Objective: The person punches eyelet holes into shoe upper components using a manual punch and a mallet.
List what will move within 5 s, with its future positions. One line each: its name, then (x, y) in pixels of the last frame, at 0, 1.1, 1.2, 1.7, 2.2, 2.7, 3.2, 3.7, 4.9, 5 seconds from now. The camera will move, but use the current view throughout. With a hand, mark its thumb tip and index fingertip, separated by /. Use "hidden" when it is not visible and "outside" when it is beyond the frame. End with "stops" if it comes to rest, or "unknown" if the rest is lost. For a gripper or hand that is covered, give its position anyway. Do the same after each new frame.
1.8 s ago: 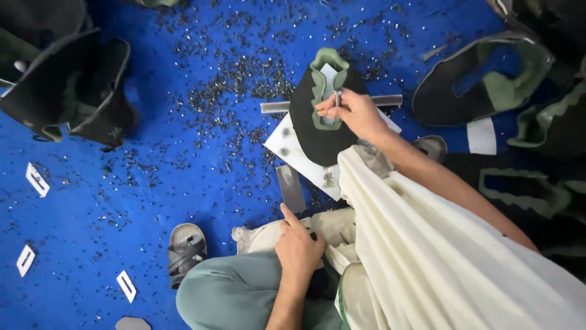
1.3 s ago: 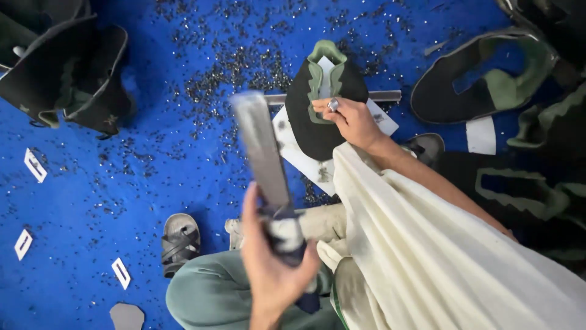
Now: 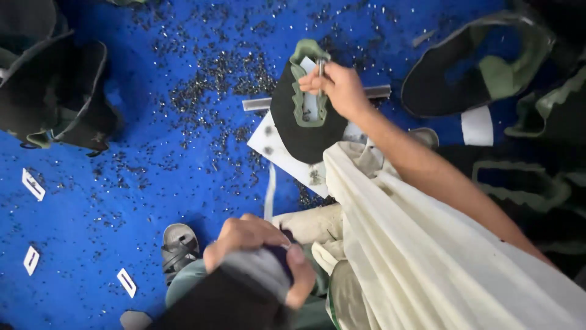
slim metal hole punch: (320, 75) (320, 50) (317, 61) (295, 92) (298, 76) (301, 66) (304, 57) (303, 49) (487, 26) (434, 26)
flat metal bar mallet with cloth-wrapped handle: (224, 303) (235, 295) (279, 179) (176, 255) (248, 173) (245, 172) (201, 176) (232, 156) (288, 217) (288, 217)
black shoe upper with green trim: (474, 66) (474, 66) (474, 66) (474, 66) (474, 66) (474, 66) (474, 66) (474, 66) (409, 26) (353, 15)
left hand: (299, 235)/(278, 239) (298, 211)/(269, 208) (306, 163)/(289, 159) (282, 249)/(250, 244) (290, 207)/(266, 204) (292, 208)/(267, 207) (287, 204)/(253, 200) (287, 196)/(258, 193) (270, 49)/outside (299, 83)/(221, 24)
right hand: (315, 76)/(311, 77) (316, 54)/(312, 56) (317, 66)/(310, 62) (290, 96)/(287, 98) (292, 82)/(288, 87) (295, 70)/(292, 77) (295, 55)/(291, 61) (297, 44)/(293, 52) (451, 30)/(472, 16) (399, 35)/(417, 19)

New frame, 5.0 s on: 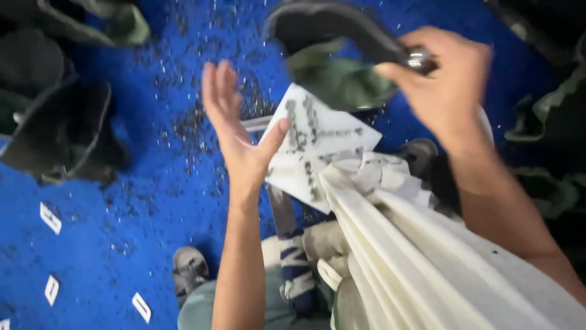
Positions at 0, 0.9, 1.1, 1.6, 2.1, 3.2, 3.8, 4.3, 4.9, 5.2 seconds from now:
slim metal hole punch: (418, 60) (346, 147) (338, 157) (316, 127) (314, 143) (317, 104) (317, 94) (316, 81) (293, 123) (289, 124)
flat metal bar mallet with cloth-wrapped handle: (289, 238) (289, 238) (289, 238) (291, 241) outside (166, 326) outside (168, 324) (226, 232) outside
black shoe upper with green trim: (339, 55) (307, 139) (305, 140) (307, 136) stops
left hand: (289, 123)/(214, 75) (303, 198)/(314, 167) (316, 204)/(311, 177) (316, 265)/(277, 240) (295, 285)/(250, 266) (290, 248)/(257, 237) (295, 261)/(258, 257) (296, 243)/(260, 234) (288, 257)/(258, 251) (290, 264)/(273, 255)
right hand: (385, 69)/(400, 54) (351, 170)/(328, 147) (346, 161)/(330, 144) (311, 135)/(310, 135) (312, 142)/(299, 138) (311, 106)/(307, 107) (310, 101)/(308, 98) (309, 82)/(307, 85) (288, 118)/(284, 119) (290, 132)/(281, 133)

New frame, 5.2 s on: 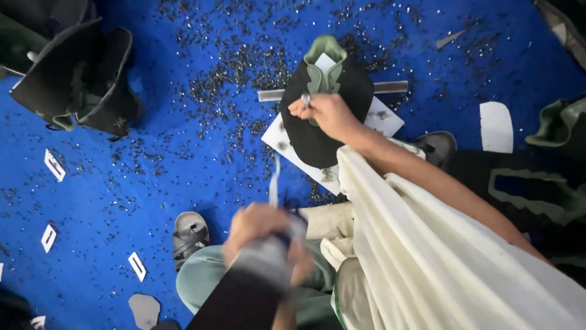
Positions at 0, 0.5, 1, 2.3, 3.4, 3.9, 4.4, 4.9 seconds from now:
slim metal hole punch: (306, 101) (308, 96) (316, 87) (325, 70) outside (376, 109) (362, 126) (361, 104)
flat metal bar mallet with cloth-wrapped handle: (243, 298) (248, 290) (252, 298) (292, 157) (310, 230) stops
black shoe upper with green trim: (566, 18) (566, 18) (566, 18) (566, 18) outside (300, 155) (334, 138) (332, 97)
left hand: (299, 235)/(284, 223) (312, 221)/(284, 213) (299, 236)/(265, 225) (309, 189)/(293, 176) (282, 155)/(283, 148) (277, 159)/(268, 140) (311, 152)/(308, 137) (297, 118)/(313, 112)
right hand: (305, 108)/(296, 109) (306, 102)/(301, 105) (309, 88)/(305, 89) (316, 81)/(308, 70) outside (353, 136)/(356, 105) (342, 142)/(335, 104) (367, 98)/(343, 80)

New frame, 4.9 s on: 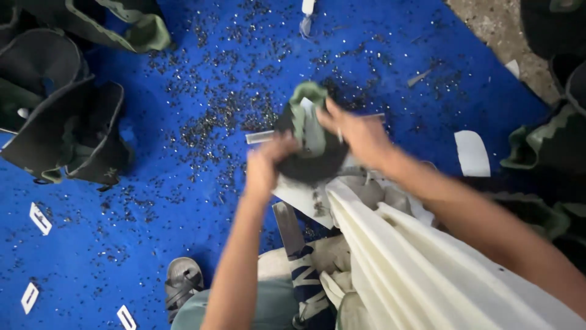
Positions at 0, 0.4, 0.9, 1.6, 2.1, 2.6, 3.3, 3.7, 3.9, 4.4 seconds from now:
slim metal hole punch: (340, 136) (331, 137) (321, 138) (316, 163) (319, 132) (317, 114) (317, 107) (323, 92) (315, 98) (322, 98)
flat metal bar mallet with cloth-wrapped handle: (298, 255) (298, 255) (296, 248) (291, 242) outside (215, 250) (263, 306) (255, 203) outside (261, 214)
left hand: (280, 152)/(295, 145) (313, 209)/(318, 184) (322, 271)/(286, 238) (322, 234)/(299, 220) (310, 271)/(275, 268) (306, 254)/(280, 253) (297, 238)/(271, 237) (302, 237)/(277, 235) (298, 258)/(259, 256) (292, 238)/(273, 236)
right hand: (345, 129)/(320, 114) (340, 184)/(324, 164) (316, 143)/(316, 144) (315, 161)/(303, 154) (313, 137)/(311, 136) (311, 117)/(308, 117) (312, 115)/(310, 118) (317, 89)/(311, 96) (313, 102)/(306, 102) (313, 102)/(312, 103)

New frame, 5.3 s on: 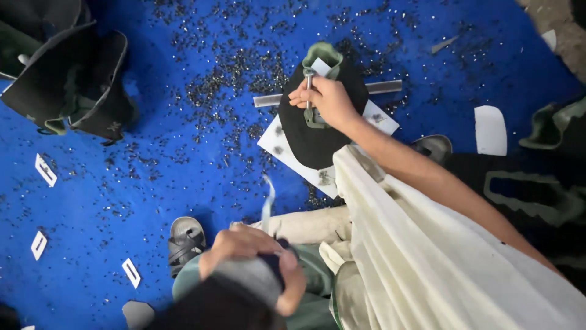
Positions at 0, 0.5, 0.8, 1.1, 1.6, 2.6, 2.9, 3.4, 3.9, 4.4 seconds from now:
slim metal hole punch: (309, 93) (314, 76) (309, 86) (312, 66) (316, 54) (504, 48) outside (501, 64) (370, 47) (373, 131)
flat metal bar mallet with cloth-wrapped handle: (220, 303) (175, 282) (290, 157) (227, 294) (179, 226) (307, 226) stops
black shoe upper with green trim: (320, 108) (320, 108) (320, 108) (320, 108) (320, 108) (319, 90) hidden hidden hidden hidden
black shoe upper with green trim: hidden hidden hidden hidden hidden outside outside (360, 69) (316, 62) (325, 103)
left hand: (294, 228)/(263, 226) (300, 217)/(276, 218) (304, 188)/(289, 179) (294, 212)/(258, 210) (296, 215)/(268, 222) (308, 90)/(280, 73) (157, 35)/outside (327, 169)/(305, 127) (288, 78)/(278, 57) (302, 153)/(320, 125)
right hand: (302, 91)/(300, 95) (308, 75)/(303, 78) (303, 86)/(295, 84) (308, 65)/(304, 69) (310, 52)/(308, 58) (482, 46)/(476, 35) outside (384, 144)/(373, 135) (347, 65)/(344, 36) (377, 131)/(349, 104)

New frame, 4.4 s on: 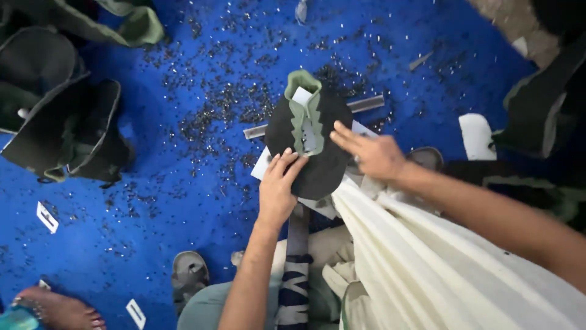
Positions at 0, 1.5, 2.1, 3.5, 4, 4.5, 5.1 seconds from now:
slim metal hole punch: (356, 159) (366, 109) (319, 126) hidden (322, 128) (320, 102) (315, 96)
flat metal bar mallet with cloth-wrapped handle: (297, 257) (297, 257) (298, 254) (312, 175) (292, 227) (264, 288) (266, 256)
left hand: (289, 184)/(304, 157) (302, 211)/(271, 184) (309, 279)/(280, 245) (320, 211)/(300, 203) (321, 215)/(299, 201) (318, 216)/(291, 206) (312, 206)/(293, 202)
right hand: (360, 159)/(331, 135) (357, 116)/(348, 111) (316, 133)/(315, 136) (317, 139)/(307, 135) (319, 128)/(309, 124) (318, 107)/(312, 110) (314, 99)/(307, 96)

